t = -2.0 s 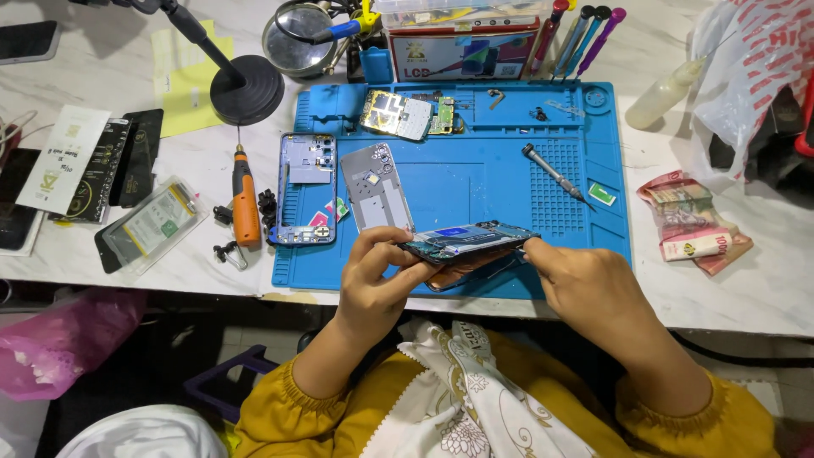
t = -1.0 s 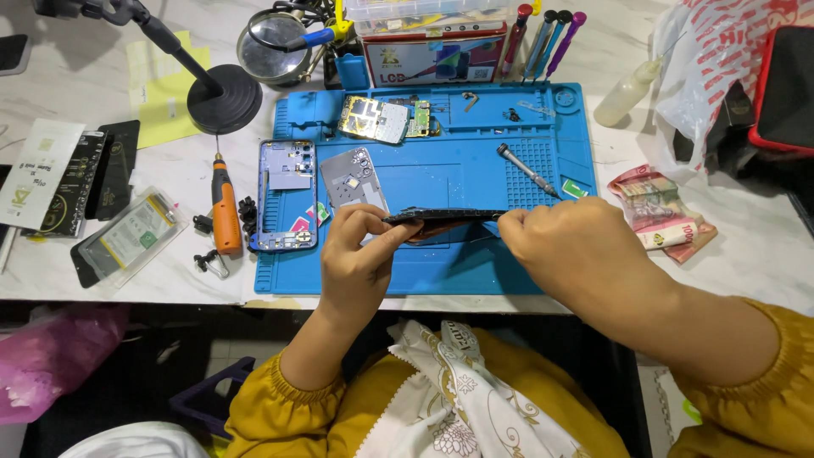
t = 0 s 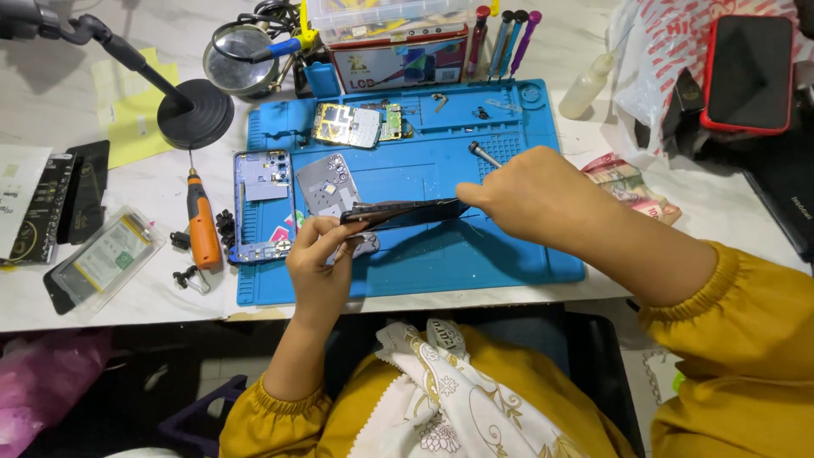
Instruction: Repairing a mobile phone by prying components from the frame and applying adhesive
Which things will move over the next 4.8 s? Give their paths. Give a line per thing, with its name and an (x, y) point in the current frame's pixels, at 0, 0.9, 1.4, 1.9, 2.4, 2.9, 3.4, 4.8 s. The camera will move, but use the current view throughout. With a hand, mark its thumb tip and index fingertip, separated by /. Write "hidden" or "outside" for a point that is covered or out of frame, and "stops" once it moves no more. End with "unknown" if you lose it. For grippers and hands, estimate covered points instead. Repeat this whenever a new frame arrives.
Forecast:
black phone screen and frame assembly: (406, 214) (420, 223) (423, 226) (434, 222) (434, 222) (436, 221) (432, 225) (436, 218)
left hand: (353, 230)/(361, 226) (396, 229)/(381, 224) (418, 226)/(410, 229) (423, 222)/(417, 229) (422, 221)/(418, 225) (418, 215)/(417, 224) (418, 219)/(416, 232) (408, 209)/(411, 221)
right hand: (495, 190)/(480, 197) (503, 216)/(497, 221) (484, 223)/(484, 227) (487, 210)/(484, 221) (482, 201)/(464, 213) (518, 218)/(505, 216) (498, 224)/(482, 217) (550, 207)/(533, 223)

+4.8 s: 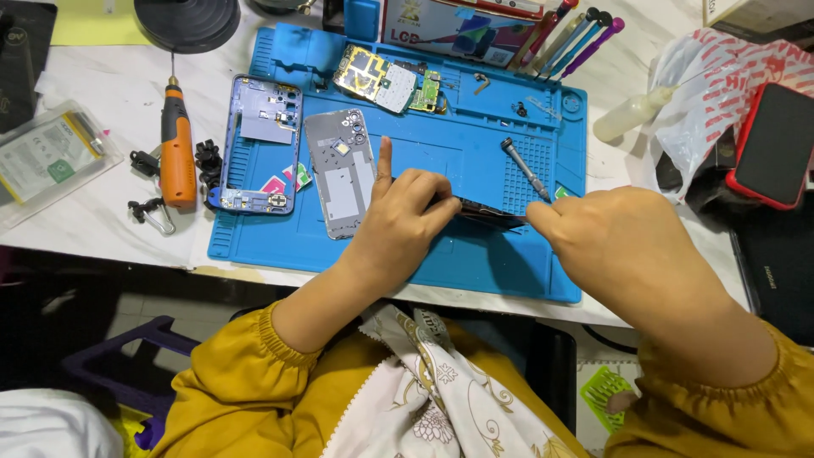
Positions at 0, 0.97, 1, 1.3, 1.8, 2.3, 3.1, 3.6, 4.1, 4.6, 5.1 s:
thin red and white pry card: hidden (526, 220) (527, 220) (530, 221) (534, 241) (530, 238) (524, 235) (526, 232) (532, 233) (537, 237) hidden
left hand: (444, 195)/(445, 209) (450, 202)/(451, 208) (450, 203)/(451, 208) (449, 203)/(450, 210) (445, 211)/(446, 222) (446, 219)/(448, 225) (447, 220)/(450, 223) (443, 219)/(453, 221) (444, 220)/(452, 221) (445, 215)/(447, 226) (440, 216)/(445, 228)
right hand: (591, 229)/(573, 242) (560, 218)/(549, 231) (559, 219)/(546, 232) (560, 225)/(548, 233) (587, 236)/(580, 270) (557, 265)/(543, 280) (582, 240)/(560, 244) (552, 236)/(567, 242) (553, 238)/(558, 243) (599, 244)/(583, 265) (563, 259)/(550, 270)

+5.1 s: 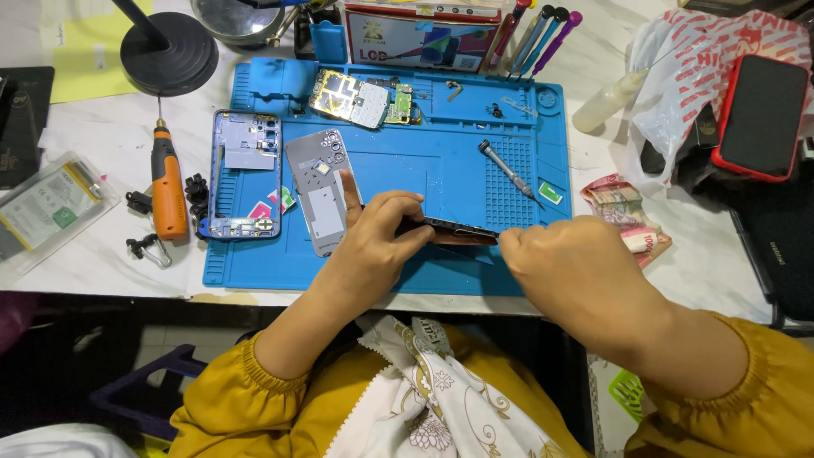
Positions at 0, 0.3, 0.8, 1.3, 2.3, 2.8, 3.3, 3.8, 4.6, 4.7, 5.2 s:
black phone screen and frame assembly: (443, 229) (443, 220) (443, 213) (446, 217) (449, 216) (449, 223) (450, 226) (439, 225) (446, 217) (446, 219) (445, 225)
thin red and white pry card: hidden hidden hidden hidden (516, 234) (518, 242) hidden hidden (478, 234) (476, 237) (476, 250)
left hand: (417, 226)/(423, 237) (427, 223)/(427, 227) (425, 215)/(434, 217) (429, 217)/(429, 223) (431, 214)/(434, 220) (431, 219)/(438, 230) (429, 222)/(441, 234) (428, 224)/(430, 234) (433, 212)/(427, 215) (433, 211)/(426, 216) (427, 218)/(409, 232)
right hand: (546, 257)/(534, 268) (555, 235)/(542, 245) (525, 222)/(524, 239) (526, 205)/(510, 217) (542, 227)/(539, 241) (536, 234)/(535, 243) (531, 235)/(522, 244) (501, 229)/(498, 239) (510, 237)/(510, 245) (505, 246)/(511, 253) (487, 256)/(503, 272)

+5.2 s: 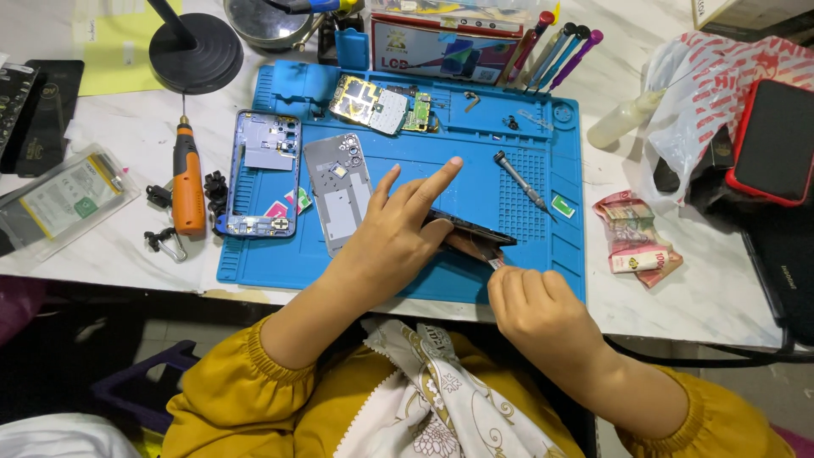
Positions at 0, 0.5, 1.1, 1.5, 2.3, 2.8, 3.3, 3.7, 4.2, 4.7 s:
thin red and white pry card: (493, 260) (499, 260) hidden hidden (526, 242) stops
translucent needle-tip squeeze bottle: (622, 121) (622, 121) (622, 121) (622, 121) (622, 121) (622, 117) (575, 234) (573, 232) (553, 240) (542, 225)
left hand: (444, 225)/(427, 238) (441, 230)/(425, 243) (444, 230)/(428, 244) (445, 221)/(430, 235) (448, 221)/(433, 234) (445, 222)/(441, 230) (447, 218)/(430, 236) stops
right hand: (502, 266)/(518, 282) (529, 265)/(527, 273) (536, 253)/(526, 276) (530, 238)/(527, 258) (623, 211)/(629, 182) (602, 122)/(644, 95) (573, 229)/(577, 221) (588, 223)/(574, 222) (554, 236)/(547, 230) (560, 222)/(542, 217)

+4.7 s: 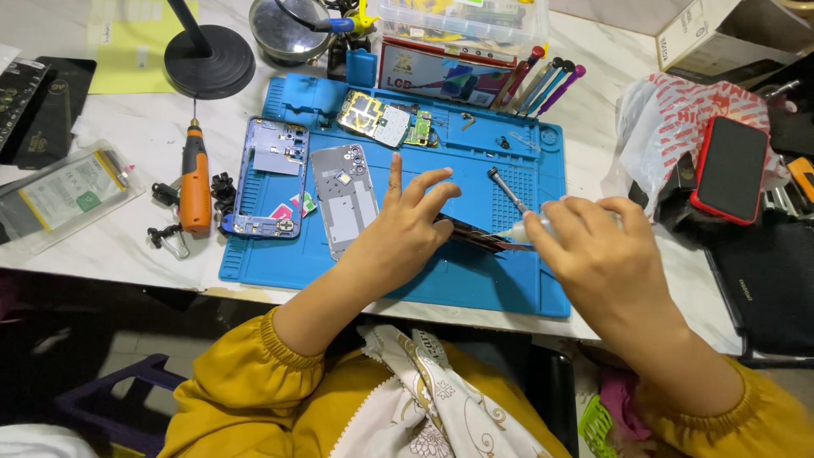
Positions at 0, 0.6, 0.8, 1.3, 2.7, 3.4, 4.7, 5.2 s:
thin red and white pry card: (518, 247) (518, 247) (518, 247) (499, 238) (475, 242) (476, 265) (476, 275) (479, 276)
translucent needle-tip squeeze bottle: (534, 230) (607, 157) stops
left hand: (442, 225)/(429, 240) (446, 234)/(440, 227) (452, 235)/(450, 226) (459, 236)/(449, 228) (468, 232)/(445, 228) (460, 244)/(438, 233) (455, 251)/(439, 234) (451, 261)/(435, 240)
right hand: (551, 228)/(535, 223) (589, 159)/(636, 128) (591, 160)/(662, 135) (514, 243)/(521, 243) (487, 236)/(482, 249) (473, 267)/(475, 276) (466, 285)/(469, 285) (479, 279)/(475, 289)

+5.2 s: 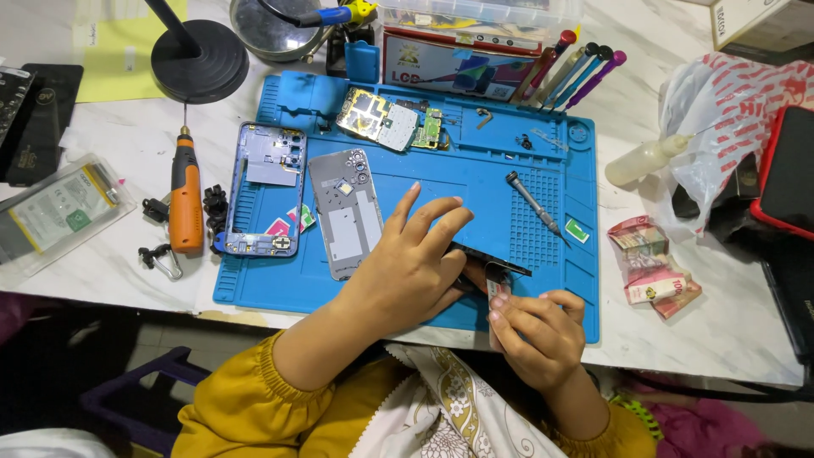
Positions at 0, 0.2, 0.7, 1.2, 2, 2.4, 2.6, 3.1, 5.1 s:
black phone screen and frame assembly: (478, 261) (479, 260) (478, 264) (477, 265) (476, 265) (478, 262) (475, 263) (477, 264) (483, 236)
thin red and white pry card: (497, 303) (496, 302) (515, 306) (528, 298) (525, 298) (497, 282) (491, 278) (474, 298) hidden
left hand: (465, 288)/(447, 266) (466, 293)/(450, 263) (465, 286)/(446, 266) (467, 289)/(446, 267) (466, 278)/(444, 267) (466, 268)/(447, 265) (466, 269)/(447, 264) (462, 263)/(446, 268) (467, 247)/(454, 230)
right hand: (497, 311)/(492, 323) (493, 315)/(492, 325) (528, 317)/(525, 330) (539, 294)/(543, 306) (534, 295)/(537, 307) (491, 284)/(493, 289) (488, 276)/(491, 284) (464, 304)/(470, 314) unknown

